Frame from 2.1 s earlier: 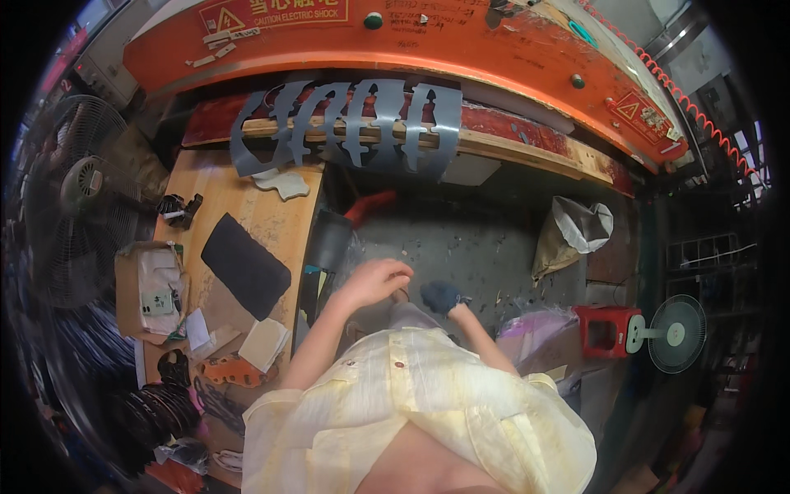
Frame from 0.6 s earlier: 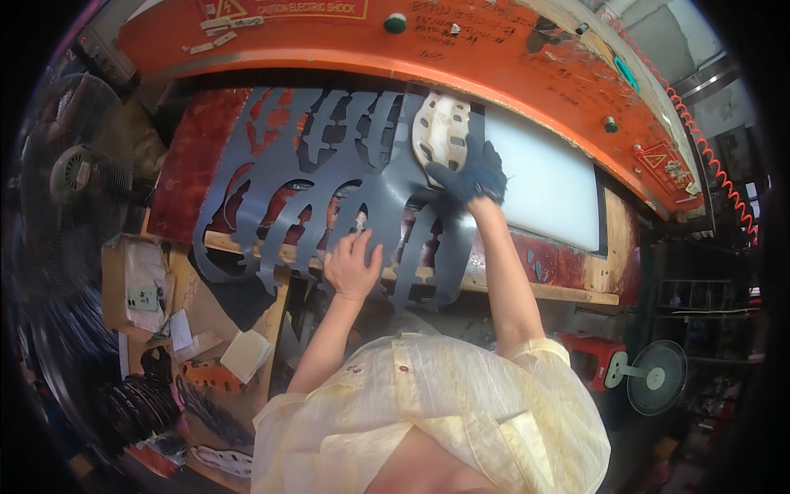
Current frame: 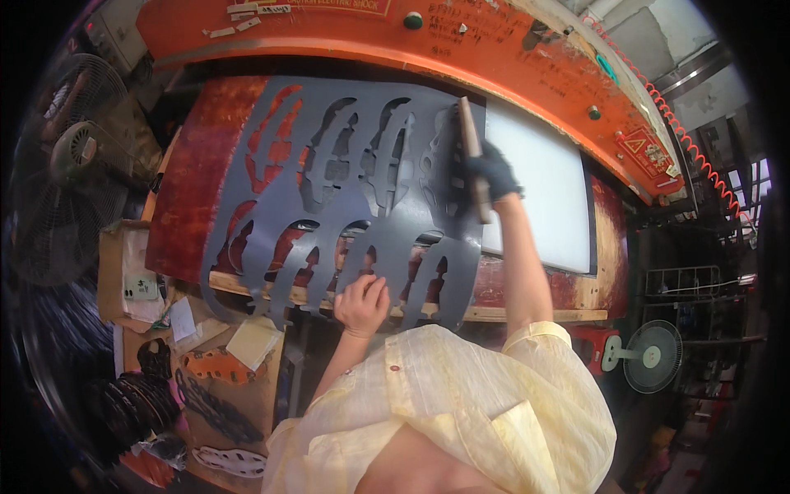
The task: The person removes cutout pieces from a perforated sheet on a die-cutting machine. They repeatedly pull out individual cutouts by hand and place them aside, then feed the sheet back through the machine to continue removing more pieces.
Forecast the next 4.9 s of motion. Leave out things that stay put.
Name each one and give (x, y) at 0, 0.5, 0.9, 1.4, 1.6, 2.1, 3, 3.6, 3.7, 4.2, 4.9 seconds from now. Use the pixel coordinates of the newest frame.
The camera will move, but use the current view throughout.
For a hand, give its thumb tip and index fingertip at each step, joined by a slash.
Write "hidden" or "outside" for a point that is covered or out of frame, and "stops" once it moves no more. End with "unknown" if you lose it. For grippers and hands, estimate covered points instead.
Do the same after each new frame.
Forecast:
gray perforated sheet: (355, 188) (370, 198) (391, 183) (391, 183) (391, 183) (391, 183) (369, 201) (350, 202) stops
cream sole-shaped cutting die: (474, 158) (527, 215) (556, 215) (565, 226) (573, 232) (581, 222) (573, 236) stops
gray lattice cutout piece: (442, 161) (442, 161) (442, 161) (442, 161) (501, 179) (442, 171) (434, 153) (426, 168) (424, 165) (427, 162) (304, 305)
red sliding press table with white cutting board: (395, 210) (410, 226) stops
left hand: (383, 289)/(381, 280) (381, 262)/(375, 246) (459, 174)/(441, 170) (484, 223)/(480, 176) (463, 183)/(459, 160) (426, 161)/(434, 164) (390, 141)/(386, 133) (416, 193)/(404, 160) (418, 191)/(404, 160) (432, 189)/(427, 178) (256, 348)/(257, 319)
right hand: (469, 158)/(470, 139) (564, 226)/(537, 203) (575, 230)/(562, 208) (580, 238)/(573, 223) (596, 252)/(587, 234) (551, 228)/(562, 216) (475, 193)/(471, 187) (446, 174)/(440, 152) (436, 181)/(428, 160) (441, 163)/(436, 157) (447, 216)/(443, 188)

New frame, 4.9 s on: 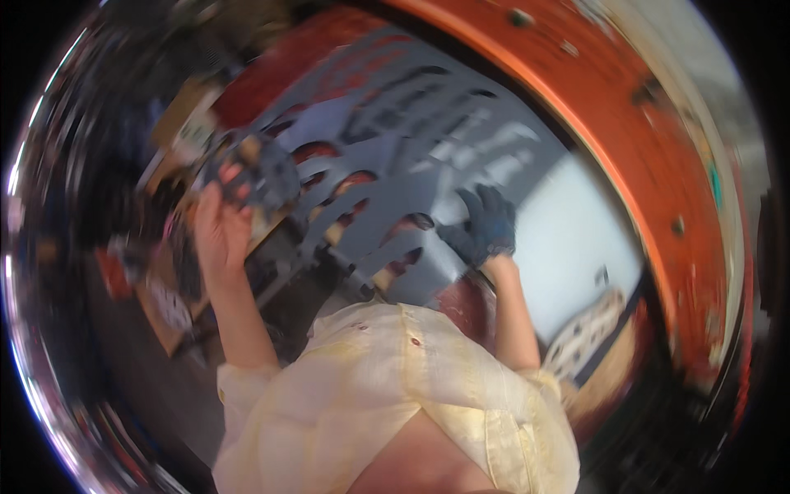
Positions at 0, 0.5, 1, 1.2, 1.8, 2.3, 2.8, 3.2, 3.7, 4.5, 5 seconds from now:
gray perforated sheet: (401, 173) (401, 173) (401, 173) (393, 148) (399, 143) (405, 205) (430, 175) (425, 189) (416, 183) (394, 184) (415, 176)
gray lattice cutout piece: (251, 173) (144, 262) (189, 255) (187, 253) stops
left hand: (211, 191)/(227, 171) (138, 260)/(143, 249) (206, 281)/(208, 280) (205, 271)/(198, 273) (183, 264)/(168, 265) (243, 163)/(246, 153) (265, 162)/(283, 158) (258, 233)/(278, 236) (249, 200)/(260, 198) (314, 76)/(301, 89) (359, 5)/(343, 13)
right hand: (467, 216)/(481, 188) (478, 196)/(483, 181) (491, 207)/(517, 200) (458, 242)/(482, 228) (475, 240)/(476, 239) (451, 386)/(456, 360) (534, 297)/(544, 297) (562, 213)/(593, 194) (576, 203)/(581, 202) (516, 349)/(514, 345) (551, 308)/(546, 300)

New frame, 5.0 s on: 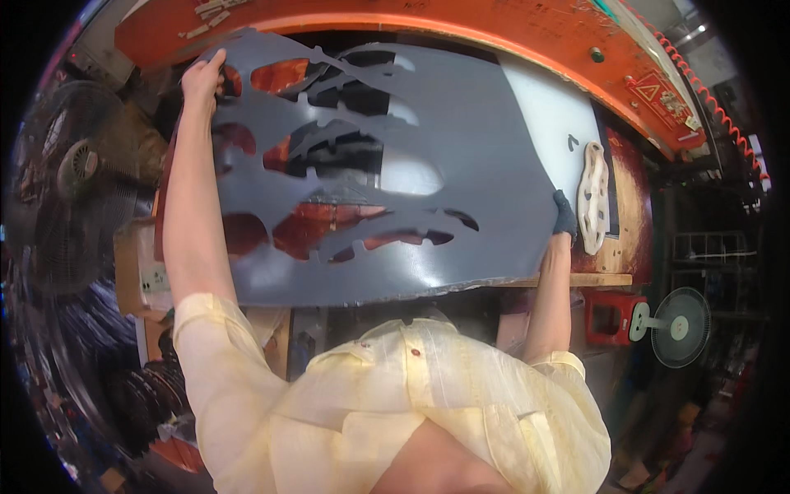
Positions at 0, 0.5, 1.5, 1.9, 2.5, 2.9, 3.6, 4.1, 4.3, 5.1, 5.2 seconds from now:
gray perforated sheet: (377, 173) (389, 171) (357, 178) (348, 162) (358, 155) (358, 154) (350, 134) (341, 124) (337, 121) (345, 132) (353, 130)
left hand: (228, 64)/(219, 81) (251, 299)/(270, 294) (324, 289)/(342, 263) (248, 242)/(254, 216) (282, 220)/(291, 215) (283, 191)/(297, 189) (295, 181)/(315, 176) (303, 163)/(305, 163) (282, 158)/(286, 158) (246, 169)/(239, 163) (246, 163)/(238, 156)
right hand: (558, 189)/(548, 187) (549, 194)/(543, 189) (539, 150)/(524, 146) (500, 124)/(489, 127) (531, 169)/(523, 168) (505, 127)/(503, 132) (484, 116)/(486, 125) (478, 112)/(482, 121) (471, 115)/(481, 123) (526, 151)/(527, 159) (537, 151)/(538, 157)

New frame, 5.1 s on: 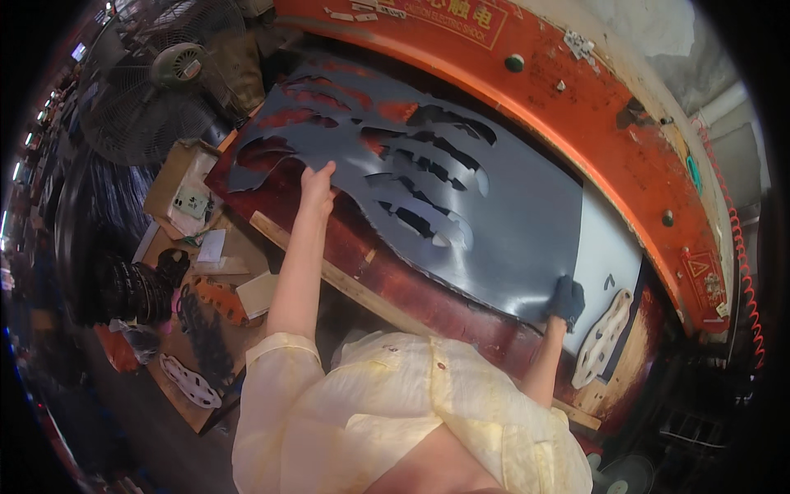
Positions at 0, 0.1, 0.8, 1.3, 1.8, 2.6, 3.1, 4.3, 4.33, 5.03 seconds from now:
gray perforated sheet: (426, 179) (433, 181) (444, 174) (433, 177) (446, 177) (433, 172) stops
cream sole-shaped cutting die: (602, 337) (602, 337) (602, 337) (602, 337) (602, 337) (605, 336) (501, 190) (504, 197) stops
red sliding press table with white cutting board: (444, 228) (444, 228) (444, 228) (444, 228) (444, 228) (444, 228) (444, 228) (471, 264) (473, 266) (487, 265)
left hand: (330, 165)/(326, 155) (335, 161)/(331, 150) (333, 113)/(325, 104) (307, 148)/(303, 143) (368, 249)/(360, 246) (408, 285)/(407, 280) (414, 299)/(410, 299) (429, 287)/(429, 273) (430, 285)/(431, 271) (435, 261)/(441, 243)
right hand: (567, 279)/(564, 286) (575, 283)/(574, 288) (551, 264)/(554, 274) (552, 253)/(554, 265) (553, 262)/(555, 266) (598, 328)/(612, 321) (477, 201)/(513, 187) (536, 306)/(532, 309) (546, 308)/(537, 311) (590, 303)/(589, 305)

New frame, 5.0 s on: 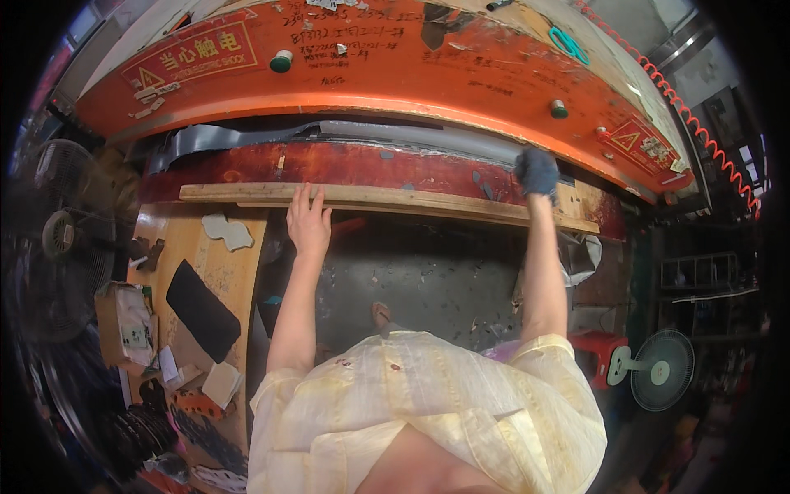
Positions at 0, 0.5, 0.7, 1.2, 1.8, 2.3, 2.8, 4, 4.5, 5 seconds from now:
gray perforated sheet: (247, 133) (247, 133) (247, 133) (247, 133) (247, 133) (247, 133) (247, 133) (247, 133) (247, 133) (278, 204)
cream sole-shaped cutting die: (334, 155) (334, 155) (334, 155) (334, 155) (334, 155) (334, 155) (337, 187) (492, 244) stops
red sliding press table with white cutting board: (383, 167) (363, 146) (363, 146) (363, 146) (363, 148) (347, 198) (319, 239) (347, 266) stops
left hand: (328, 209)/(321, 188) (342, 297)/(343, 292) (335, 310)/(336, 306) (327, 272)/(326, 263) (342, 167)/(325, 163) (327, 237)/(319, 242) (335, 310)/(331, 313) (341, 192)/(337, 184) (329, 291)/(338, 290) (347, 267)/(353, 263)
right hand: (522, 149)/(521, 150) (436, 272)/(437, 267) (403, 318)/(404, 317) (398, 246)/(402, 239) (431, 191)/(447, 172) (407, 182)/(432, 160) (337, 201)/(369, 167) (390, 252)/(400, 220) (399, 260)/(400, 249) (363, 272)/(370, 237)

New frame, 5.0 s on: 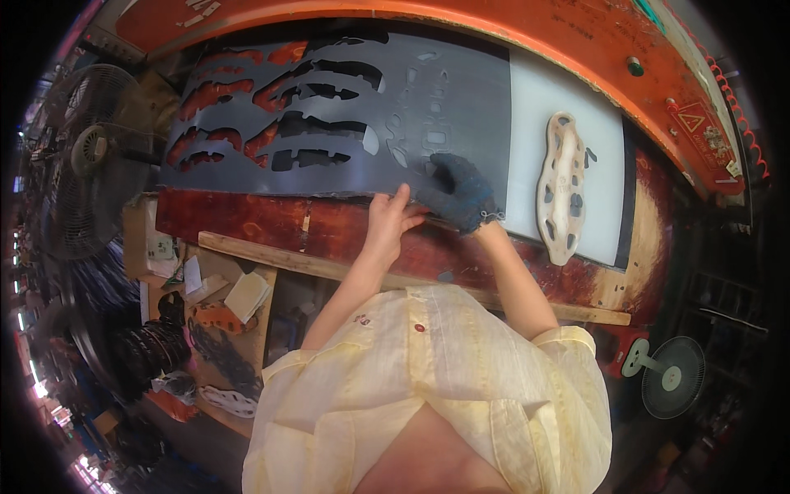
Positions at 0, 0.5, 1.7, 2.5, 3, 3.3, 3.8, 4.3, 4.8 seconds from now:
gray lattice cutout piece: (417, 130) (423, 126) (423, 149) (405, 167) (448, 162) (422, 163) (330, 176) (242, 341) (217, 355)
left hand: (405, 183)/(411, 186) (402, 187)/(405, 175) (413, 135)/(419, 138) (408, 101)/(409, 113) (433, 109)/(436, 122) (415, 81)/(396, 97) (245, 188)/(257, 184) (186, 331)/(195, 323) (174, 355)/(181, 351)
right hand: (421, 189)/(434, 157) (416, 174)/(418, 167) (466, 99)/(454, 115) (439, 110)/(446, 100) (459, 104)/(467, 90) (435, 99)/(448, 76) (437, 95)/(450, 64) (445, 79)/(455, 54) (461, 108)/(473, 95)

